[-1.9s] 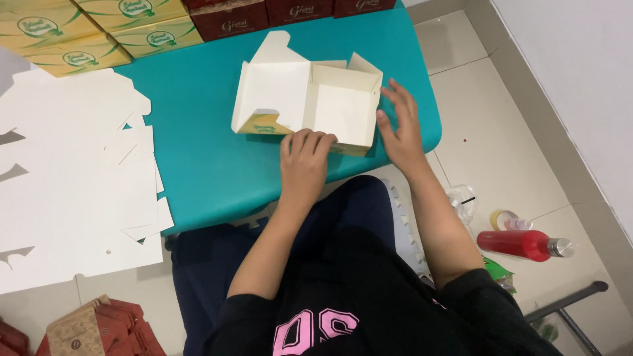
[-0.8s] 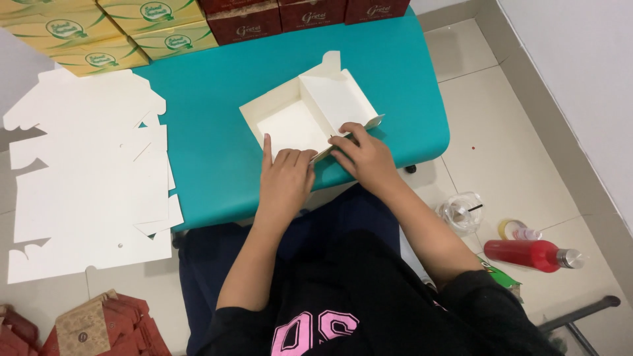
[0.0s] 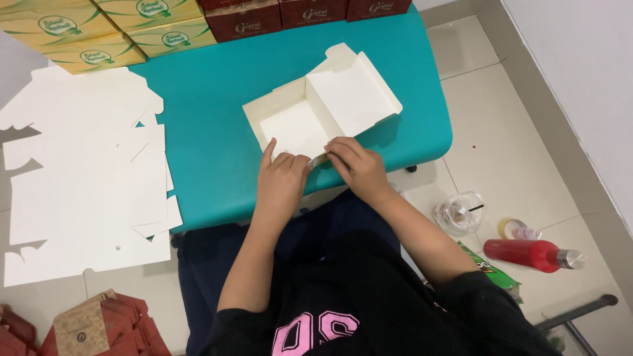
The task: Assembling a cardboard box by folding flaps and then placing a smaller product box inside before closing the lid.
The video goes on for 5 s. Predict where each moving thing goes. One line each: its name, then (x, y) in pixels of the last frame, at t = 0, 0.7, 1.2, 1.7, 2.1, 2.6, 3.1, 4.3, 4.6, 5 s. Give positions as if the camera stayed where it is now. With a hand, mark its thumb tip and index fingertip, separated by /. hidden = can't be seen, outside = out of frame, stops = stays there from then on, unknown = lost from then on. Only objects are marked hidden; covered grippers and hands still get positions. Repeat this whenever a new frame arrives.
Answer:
left hand: (308, 166)/(306, 162) (310, 167)/(306, 163) (307, 166)/(303, 164) (298, 167)/(295, 168) (307, 169)/(302, 159) (305, 171)/(299, 167) (310, 170)/(303, 163) (301, 171)/(301, 163) (300, 171)/(307, 154) (298, 171)/(307, 147)
right hand: (329, 152)/(326, 148) (331, 148)/(332, 141) (322, 156)/(319, 151) (319, 162)/(312, 156) (319, 163)/(313, 157) (319, 164)/(315, 160) (320, 163)/(315, 160) stops

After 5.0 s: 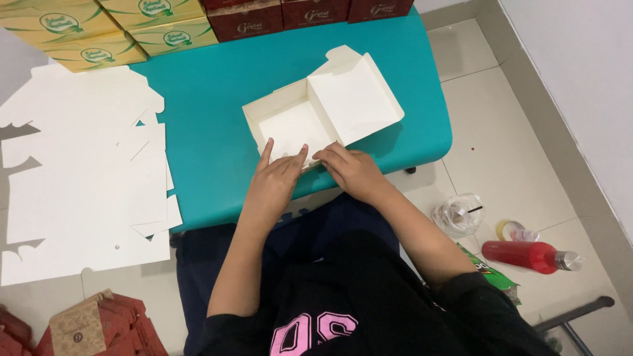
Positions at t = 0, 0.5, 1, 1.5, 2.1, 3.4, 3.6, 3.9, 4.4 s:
left hand: (300, 169)/(309, 145) (301, 171)/(310, 149) (308, 165)/(310, 143) (306, 168)/(312, 145) (305, 169)/(313, 148) (300, 163)/(293, 164) (303, 168)/(297, 169) (306, 170)/(297, 169) (250, 97)/(256, 89)
right hand: (325, 160)/(317, 157) (325, 159)/(317, 157) (324, 161)/(315, 156) (326, 161)/(316, 156) (325, 159)/(320, 158) (323, 159)/(318, 158) (323, 158)/(318, 155) (323, 160)/(314, 159) (350, 114)/(348, 120)

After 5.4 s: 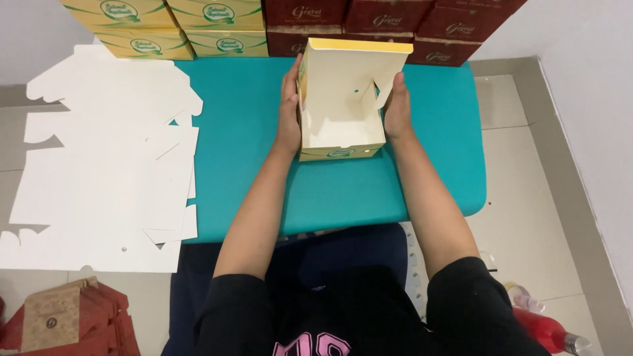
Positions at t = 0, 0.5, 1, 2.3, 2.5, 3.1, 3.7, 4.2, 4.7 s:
yellow snack box: (344, 104) (345, 106) (346, 108) (347, 110) (348, 108) (343, 91) stops
left hand: (298, 94)/(302, 57) (311, 101)/(301, 58) (309, 104)/(301, 62) (305, 104)/(304, 63) (304, 105)/(304, 63) (318, 112)/(311, 72) (323, 111)/(313, 79) (309, 106)/(311, 80) (314, 103)/(302, 63)
right hand: (403, 77)/(380, 65) (388, 99)/(389, 57) (387, 101)/(390, 56) (390, 103)/(390, 58) (390, 104)/(390, 56) (367, 108)/(371, 69) (362, 108)/(361, 81) (370, 100)/(362, 80) (356, 118)/(361, 84)

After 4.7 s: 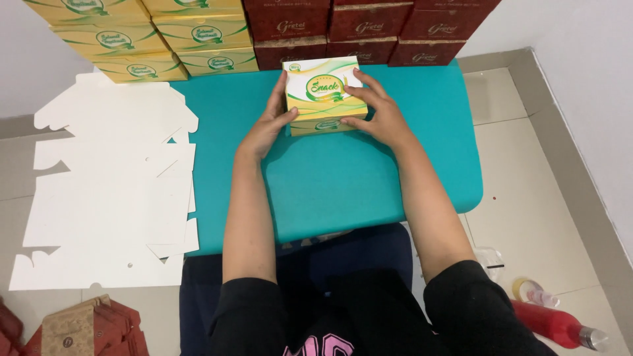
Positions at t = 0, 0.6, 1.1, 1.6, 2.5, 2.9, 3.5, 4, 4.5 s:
yellow snack box: (324, 96) (418, 83) (438, 75) (443, 59) stops
flat white and yellow box blank: (113, 178) (113, 178) (113, 178) (113, 178) (172, 173) (307, 145) (312, 133) stops
left hand: (301, 110)/(287, 73) (399, 100)/(396, 76) (418, 97)/(415, 69) (173, 215)/(165, 188) (159, 250)/(157, 247) (288, 213)/(275, 215) (322, 221)/(317, 191) (327, 239)/(316, 194) (336, 223)/(314, 180)
right hand: (342, 121)/(343, 88) (442, 106)/(441, 89) (446, 112)/(457, 83) (254, 211)/(239, 188) (259, 224)/(240, 231) (377, 199)/(375, 200) (337, 200)/(330, 191) (370, 201)/(364, 194) (367, 201)/(360, 195)

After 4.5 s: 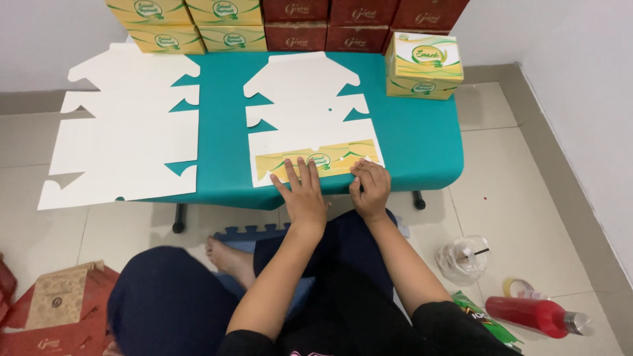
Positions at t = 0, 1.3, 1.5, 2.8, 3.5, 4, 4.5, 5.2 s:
left hand: (327, 205)/(310, 164) (318, 215)/(323, 171) (319, 218)/(320, 172) (294, 172)/(299, 167) (283, 192)/(289, 186) (328, 199)/(310, 165) (331, 208)/(311, 164) (282, 175)/(260, 156)
right hand: (356, 173)/(350, 171) (335, 186)/(335, 178) (328, 181)/(326, 170) (313, 175)/(310, 164) (327, 164)/(319, 156) (325, 123)/(320, 113) (345, 166)/(342, 165) (334, 165)/(343, 161)

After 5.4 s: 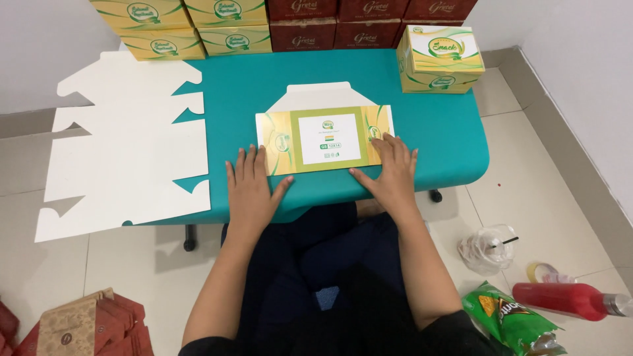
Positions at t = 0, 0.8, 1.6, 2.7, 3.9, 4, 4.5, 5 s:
flat white and yellow box blank: (324, 132) (320, 124) (321, 128) (326, 125) (311, 140) (310, 139) stops
left hand: (293, 177)/(263, 149) (283, 138)/(269, 122) (343, 216)/(320, 174) (325, 223)/(298, 179) (245, 187)/(255, 179) (230, 188)/(237, 179) (230, 179)/(217, 165) (242, 203)/(242, 182)
right hand: (351, 170)/(372, 143) (340, 166)/(339, 147) (365, 164)/(362, 164) (388, 111)/(393, 98) (312, 197)/(300, 187) (314, 199)/(303, 186) (250, 201)/(248, 179) (248, 200)/(250, 180)

